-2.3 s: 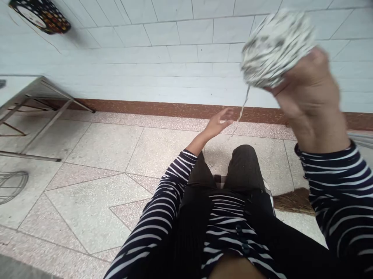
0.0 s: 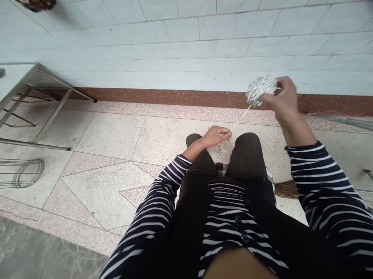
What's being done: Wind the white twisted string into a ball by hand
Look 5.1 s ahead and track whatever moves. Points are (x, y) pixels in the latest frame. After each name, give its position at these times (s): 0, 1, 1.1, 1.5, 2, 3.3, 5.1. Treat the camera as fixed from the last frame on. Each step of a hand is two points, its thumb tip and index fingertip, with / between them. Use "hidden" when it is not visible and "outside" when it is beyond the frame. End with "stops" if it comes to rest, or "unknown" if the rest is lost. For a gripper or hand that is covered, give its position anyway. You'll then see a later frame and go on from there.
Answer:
ball of white twisted string: (262, 90) (259, 104) (254, 108) (237, 144) (257, 125) (238, 130) hidden
left hand: (232, 135)/(230, 142) (232, 140)/(229, 147) (233, 138)/(230, 145) (225, 131)/(229, 132) (213, 128)/(215, 134) (225, 132)/(219, 140) (230, 137)/(226, 145)
right hand: (254, 95)/(266, 79) (255, 108)/(266, 101) (247, 114)/(260, 105) (240, 145)/(236, 139) (261, 124)/(249, 111) (228, 147)/(228, 129) unknown

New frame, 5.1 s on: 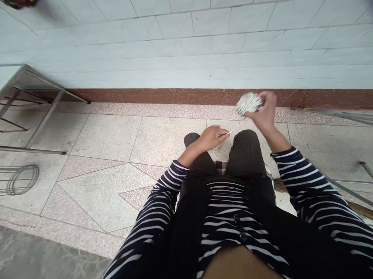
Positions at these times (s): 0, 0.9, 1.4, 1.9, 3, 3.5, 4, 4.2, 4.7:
ball of white twisted string: hidden (246, 116) (235, 133) (248, 110) (249, 109) (243, 122) (227, 140) (234, 139) (237, 120)
left hand: (228, 135)/(224, 143) (224, 134)/(225, 139) (221, 126)/(218, 132) (226, 146)/(222, 153) (228, 141)/(223, 148) (224, 128)/(223, 134) (225, 128)/(223, 132) (220, 124)/(220, 129) (226, 137)/(221, 143)

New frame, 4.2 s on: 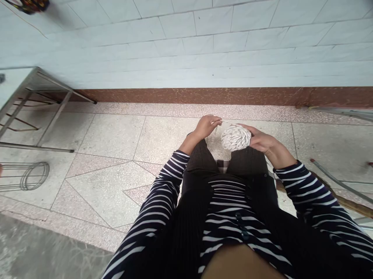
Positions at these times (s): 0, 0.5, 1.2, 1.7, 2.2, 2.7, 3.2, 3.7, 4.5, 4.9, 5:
ball of white twisted string: (235, 138) (239, 119) (255, 104) (232, 135) (243, 106) (229, 135) (239, 116) (230, 132) (237, 115) (243, 111) (238, 116)
left hand: (221, 123)/(221, 128) (227, 136)/(223, 142) (232, 134)/(230, 141) (227, 123)/(225, 127) (230, 138)/(227, 146) (222, 120)/(223, 123) (229, 141)/(224, 148) (224, 116)/(225, 121) (226, 123)/(225, 127) (225, 132)/(221, 138) (224, 129)/(219, 135)
right hand: (241, 143)/(230, 126) (235, 125)/(244, 111) (254, 110)/(252, 104) (238, 140)/(233, 130) (237, 117)/(246, 104) (236, 139)/(230, 129) (241, 121)/(241, 108) (235, 138)/(227, 126) (240, 123)/(234, 100) (236, 119)/(242, 102) (236, 125)/(240, 109)

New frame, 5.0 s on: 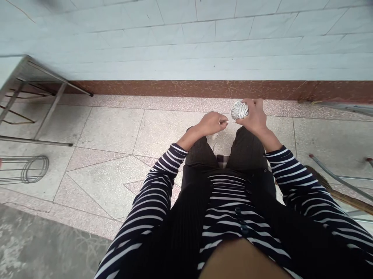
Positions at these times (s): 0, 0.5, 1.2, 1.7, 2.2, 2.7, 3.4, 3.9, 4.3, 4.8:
ball of white twisted string: (240, 111) (237, 124) (243, 107) (300, 66) (247, 103) (241, 104) (231, 131) (252, 82) (252, 88) (253, 95)
left hand: (225, 124)/(220, 129) (228, 114)/(229, 119) (222, 128)/(226, 128) (218, 108)/(221, 111) (240, 109)/(243, 111) (227, 133)/(231, 135) (222, 113)/(224, 118) (228, 121)/(228, 128) (224, 120)/(224, 126) (228, 122)/(227, 129)
right hand: (237, 120)/(242, 103) (242, 134)/(237, 114) (249, 110)/(244, 91) (314, 70)/(311, 19) (245, 113)/(249, 84) (238, 106)/(245, 95) (235, 136)/(228, 122) (248, 88)/(257, 67) unknown

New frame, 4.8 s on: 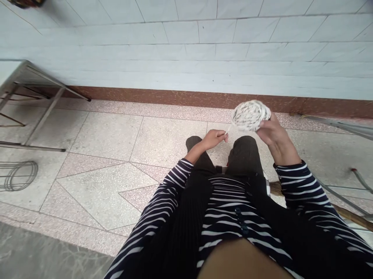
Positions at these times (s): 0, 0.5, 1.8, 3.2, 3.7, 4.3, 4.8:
ball of white twisted string: (251, 115) (236, 132) (233, 141) (245, 117) (233, 132) (245, 119) (227, 141)
left hand: (227, 135)/(226, 142) (226, 134)/(222, 139) (227, 131)/(221, 137) (226, 143)/(224, 149) (227, 127)/(226, 133) (227, 141)/(225, 149) (222, 134)/(220, 139)
right hand: (252, 120)/(249, 102) (235, 139)/(234, 127) (233, 144)/(231, 135) (239, 121)/(248, 108) (229, 138)/(234, 126) (240, 125)/(249, 107) (229, 149)/(226, 135)

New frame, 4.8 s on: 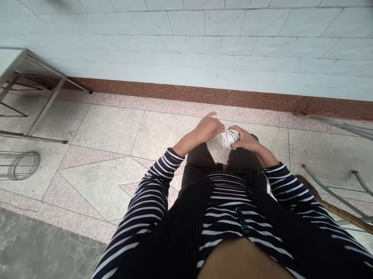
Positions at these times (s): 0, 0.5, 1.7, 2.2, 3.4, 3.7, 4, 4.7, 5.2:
ball of white twisted string: (229, 139) (233, 140) (223, 139) (228, 142) (226, 140) (226, 136) (223, 144) (227, 154) (235, 145)
left hand: (225, 131)/(222, 136) (226, 130)/(226, 134) (219, 139)/(221, 135) (227, 149)/(220, 134) (224, 138)/(223, 134) (224, 136)/(223, 130) (220, 141)/(221, 143) (227, 156)/(225, 147) (234, 153)/(229, 137)
right hand: (231, 146)/(228, 132) (240, 149)/(231, 125) (222, 148)/(227, 129) (225, 152)/(229, 130) (222, 144)/(227, 134) (221, 143)/(228, 125) (223, 148)/(224, 140) (226, 157)/(226, 143) (237, 151)/(234, 135)

